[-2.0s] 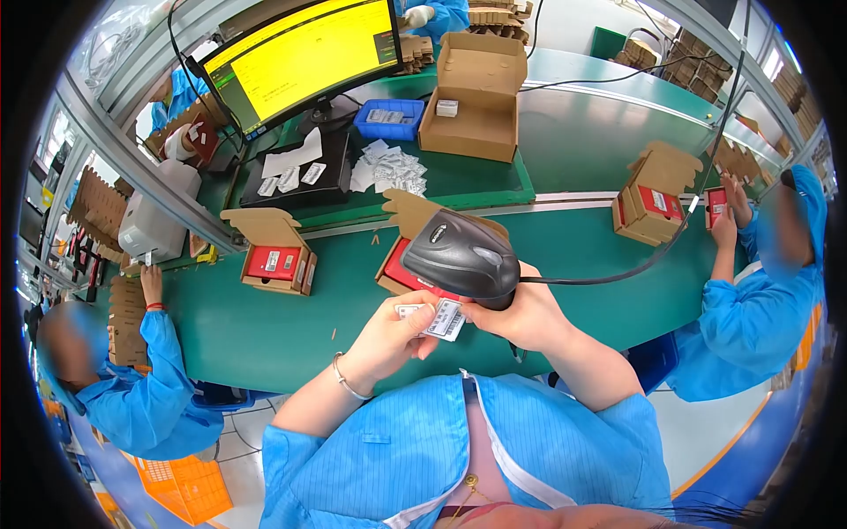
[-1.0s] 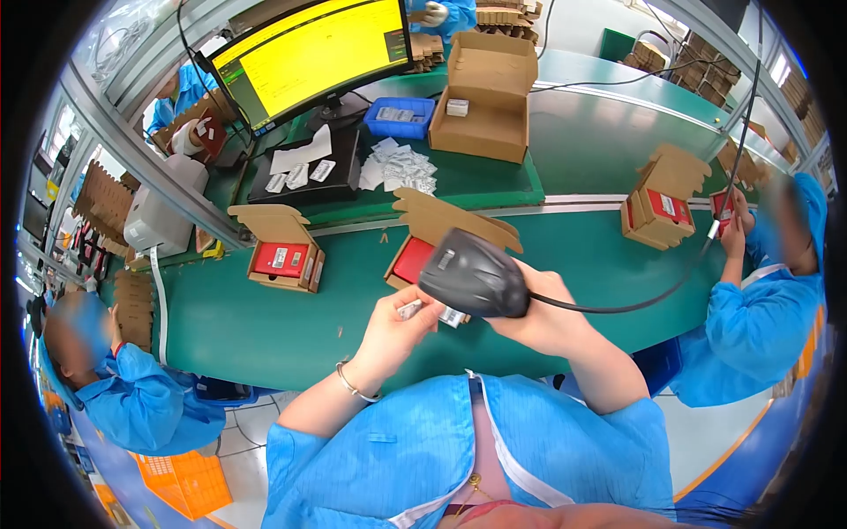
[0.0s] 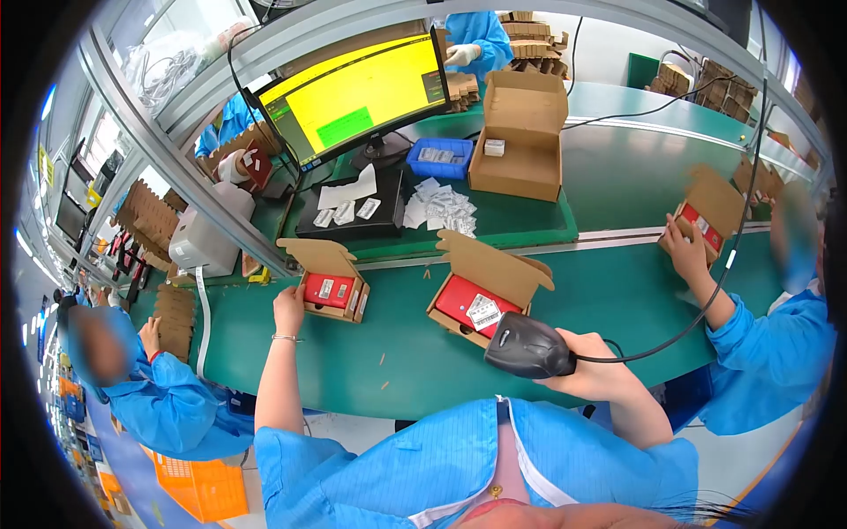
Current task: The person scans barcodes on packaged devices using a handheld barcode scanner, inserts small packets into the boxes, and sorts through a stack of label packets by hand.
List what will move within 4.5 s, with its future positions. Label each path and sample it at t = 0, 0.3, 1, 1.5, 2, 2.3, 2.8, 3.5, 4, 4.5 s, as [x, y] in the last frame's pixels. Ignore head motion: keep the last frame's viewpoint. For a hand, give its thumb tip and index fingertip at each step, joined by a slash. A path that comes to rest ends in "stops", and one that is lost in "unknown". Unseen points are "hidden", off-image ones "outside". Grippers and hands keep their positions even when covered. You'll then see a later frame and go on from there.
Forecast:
black handheld barcode scanner: [531, 348] [522, 353] [562, 348] [527, 307] [543, 308] [503, 300] [553, 329] [536, 312] [542, 328] [565, 332]
open cardboard box with red device: [330, 286] [334, 286] [488, 300] [481, 294] stops
open cardboard box with red device: [341, 309] [341, 309] [341, 309] [341, 309] [341, 309] [341, 309] [341, 309] [337, 291] [345, 295] [441, 280]
bunch of small white label packets: hidden hidden hidden [403, 311] [428, 314] [449, 346] [434, 304] hidden hidden hidden
small white label packet: hidden hidden hidden [416, 317] [459, 314] [487, 346] [473, 299] [481, 302] stops
left hand: [303, 286]/[298, 297] [309, 290]/[307, 299] [429, 284]/[426, 284] [424, 308]/[431, 300] [466, 320]/[449, 326] [486, 350]/[480, 351] [458, 302]/[450, 311] [312, 292]/[303, 296] [319, 298]/[318, 303] [399, 275]/[398, 282]
right hand: [540, 379]/[541, 350] [534, 386]/[529, 352] [573, 381]/[569, 345] [542, 338]/[547, 314] [550, 351]/[545, 308] [505, 347]/[503, 304] [566, 366]/[564, 333] [555, 343]/[559, 317] [555, 362]/[553, 328] [574, 370]/[568, 326]

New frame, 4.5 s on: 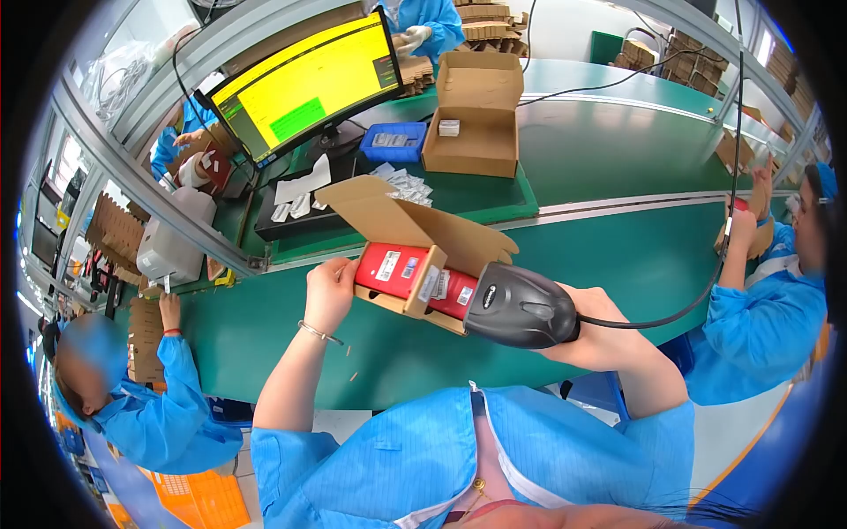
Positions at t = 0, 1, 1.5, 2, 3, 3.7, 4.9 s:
black handheld barcode scanner: [523, 308] [510, 282] [498, 279] [550, 297] [465, 282] [459, 285] [458, 285]
open cardboard box with red device: [427, 319] [427, 319] [427, 319] [549, 249] [619, 208] stops
open cardboard box with red device: [457, 280] [457, 280] [457, 280] [551, 234] [630, 197] stops
open cardboard box with red device: [394, 264] [433, 269] [433, 269] [555, 203] [645, 175] stops
bunch of small white label packets: hidden [392, 286] hidden hidden hidden [516, 348] [518, 354]
small white label packet: hidden [409, 281] [436, 274] [556, 205] [650, 173] stops
left hand: [354, 263]/[354, 271] [428, 296]/[410, 293] [389, 311]/[370, 280] [525, 253]/[505, 234] [535, 379]/[552, 370] [531, 352]/[548, 349] [529, 351]/[545, 352]
right hand: [536, 348]/[525, 302] [529, 320]/[528, 288] [515, 319]/[512, 281] [557, 343]/[553, 288] [467, 300]/[464, 291] [467, 305]/[463, 294] [463, 305]/[462, 298]

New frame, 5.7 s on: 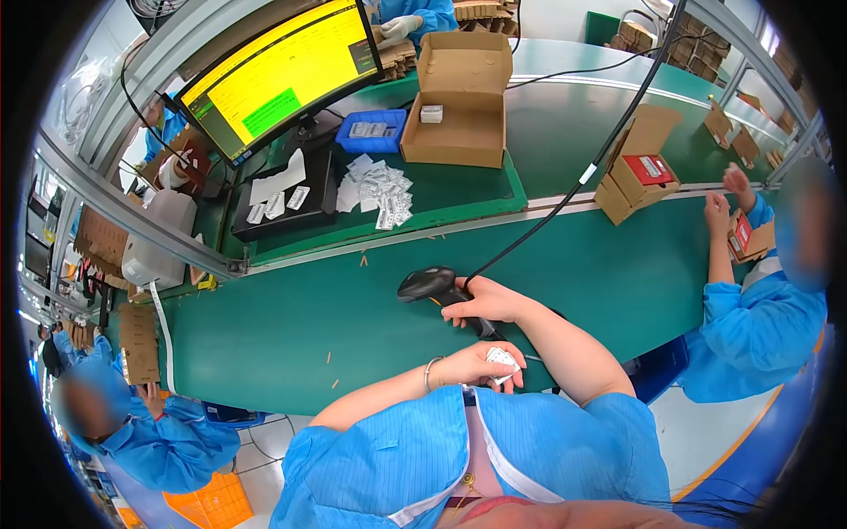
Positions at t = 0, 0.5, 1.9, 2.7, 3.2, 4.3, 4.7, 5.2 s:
black handheld barcode scanner: [439, 290] [438, 288] [438, 290] [438, 288] [455, 352] [464, 310] [481, 317] [469, 318]
open cardboard box with red device: hidden hidden [214, 303] [220, 293] [279, 323] [418, 308] stops
bunch of small white label packets: [502, 364] [502, 364] [497, 362] hidden hidden [366, 318] hidden hidden
small white label packet: hidden hidden hidden hidden hidden [370, 318] [422, 309] [419, 314]
left hand: [513, 369]/[524, 367] [513, 366]/[528, 366] [512, 367]/[522, 370] [194, 293]/[194, 299] [247, 320]/[251, 326] [389, 317]/[390, 318] [428, 317]/[405, 314] [201, 308]/[192, 309]
right hand: [443, 314]/[444, 305] [444, 314]/[444, 306] [443, 315]/[445, 308] [443, 312]/[442, 301] [463, 397]/[449, 341] [474, 345]/[485, 317] [488, 354]/[499, 325] [480, 353]/[488, 328]

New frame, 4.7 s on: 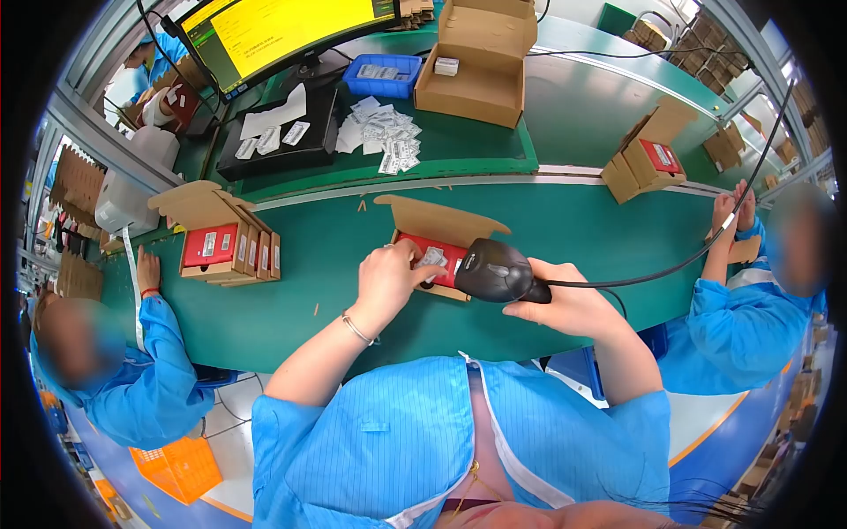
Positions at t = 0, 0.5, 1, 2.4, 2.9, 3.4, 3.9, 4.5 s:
black handheld barcode scanner: [500, 272] [486, 273] [480, 302] [497, 274] [512, 285] [492, 276] [483, 325] [541, 306]
open cardboard box with red device: [212, 243] [212, 243] [203, 249] [438, 253] stops
open cardboard box with red device: [245, 255] [245, 255] [245, 255] [245, 255] [245, 255] [220, 248] [272, 262] [439, 250]
small white label packet: hidden hidden hidden [374, 272] [438, 259] [434, 263] [434, 263] hidden
left hand: [435, 269]/[409, 265] [177, 251]/[167, 253] [185, 252]/[186, 264] [389, 267]/[394, 261] [439, 269]/[412, 253] [199, 258]/[190, 261] [243, 264]/[247, 269] [373, 232]/[372, 212]
right hand: [507, 312]/[516, 283] [497, 311]/[503, 286] [494, 347]/[486, 298] [508, 316]/[522, 285] [519, 328]/[526, 295] [505, 316]/[510, 286] [497, 370]/[485, 312] [547, 350]/[552, 309]

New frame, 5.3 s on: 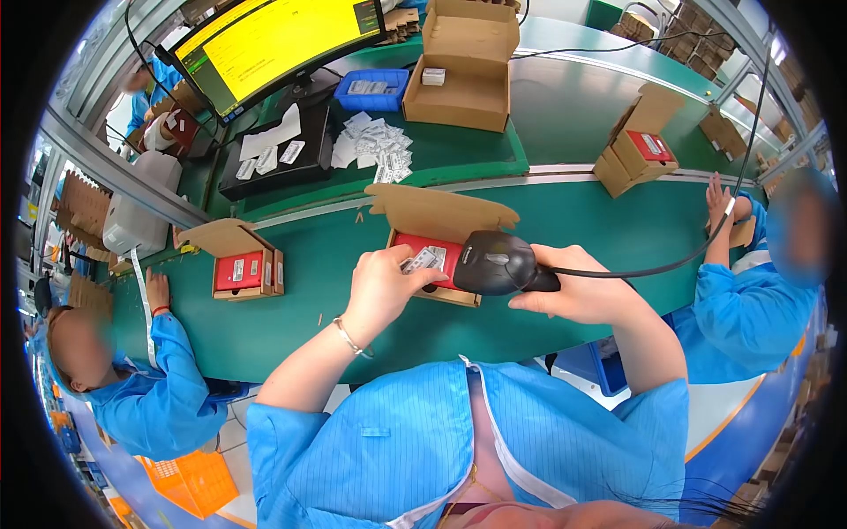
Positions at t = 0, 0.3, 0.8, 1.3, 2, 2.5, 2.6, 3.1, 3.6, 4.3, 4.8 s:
black handheld barcode scanner: [502, 264] [490, 269] [488, 283] [520, 317] [485, 256] [519, 273] [509, 276] [489, 262] [481, 305] [546, 274] [513, 250]
open cardboard box with red device: [240, 268] [240, 268] [242, 257] [388, 254] [429, 247] stops
open cardboard box with red device: [271, 279] [271, 279] [271, 279] [271, 279] [271, 279] [271, 279] [271, 279] [271, 279] [280, 261] [446, 244] [446, 244]
bunch of small white label packets: hidden hidden hidden hidden [343, 277] hidden hidden hidden hidden hidden [322, 268]
small white label packet: hidden hidden hidden hidden [349, 275] [425, 258] [427, 251] [424, 253] [424, 253] hidden hidden
left hand: [436, 273]/[411, 271] [268, 250]/[260, 252] [218, 274]/[216, 285] [345, 254]/[342, 268] [362, 267]/[378, 255] [436, 275]/[411, 264] [436, 267]/[409, 255] [230, 278]/[222, 283] [264, 271]/[267, 281] [366, 229]/[373, 218] [355, 265]/[363, 257]
right hand: [512, 306]/[525, 277] [502, 311]/[511, 282] [499, 330]/[500, 288] [532, 360]/[529, 313] [502, 300]/[510, 268] [530, 323]/[530, 275] [523, 325]/[524, 278] [503, 309]/[506, 272] [501, 356]/[495, 303] [554, 333]/[554, 274] [534, 292]/[535, 258]

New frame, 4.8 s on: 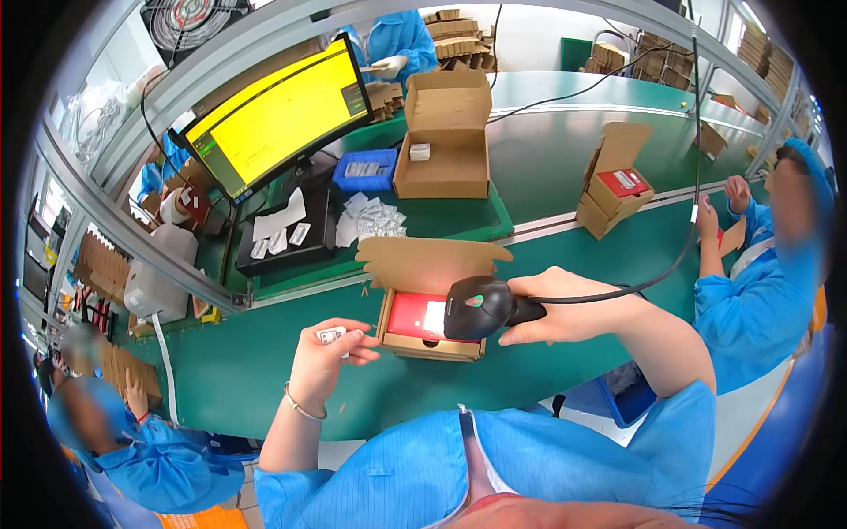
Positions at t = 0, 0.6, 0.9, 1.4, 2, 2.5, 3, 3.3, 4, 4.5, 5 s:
black handheld barcode scanner: [484, 308] [512, 341] [520, 337] [491, 309] [515, 362] [539, 292] stops
open cardboard box with red device: hidden hidden hidden hidden [549, 280] [539, 243] stops
open cardboard box with red device: hidden hidden hidden hidden [549, 272] [548, 237] stops
open cardboard box with red device: hidden hidden hidden hidden [549, 263] [556, 229] stops
open cardboard box with red device: [429, 352] hidden hidden hidden [549, 254] [564, 221] stops
open cardboard box with red device: [430, 309] [430, 309] [430, 309] [430, 309] [553, 229] [584, 206] stops
bunch of small white label packets: [331, 336] [342, 348] [396, 326] hidden hidden [401, 314] [374, 320] [372, 315] [375, 317] [379, 321] [383, 308]
small white label packet: hidden [347, 351] [407, 330] [429, 313] [553, 231] [590, 208] stops
handful of small white label packets: hidden hidden hidden hidden hidden [388, 247] [388, 247] [388, 247] [399, 239] [387, 301] [390, 296]
left hand: [358, 332]/[365, 325] [355, 332]/[372, 324] [425, 328]/[420, 336] [377, 343]/[357, 318] [519, 281]/[507, 273] [402, 293]/[414, 288] [366, 298]/[376, 304] [359, 295]/[376, 292] [366, 296]/[381, 292] [359, 293]/[392, 294] [376, 297]/[387, 290]
right hand: [504, 341]/[509, 312] [528, 381]/[520, 342] [534, 382]/[517, 333] [503, 347]/[500, 315] [530, 402]/[524, 359] [542, 315]/[553, 297] [452, 315]/[449, 283] [378, 269]/[379, 231] [404, 235]/[395, 231] [392, 298]/[379, 301] [393, 297]/[391, 285]

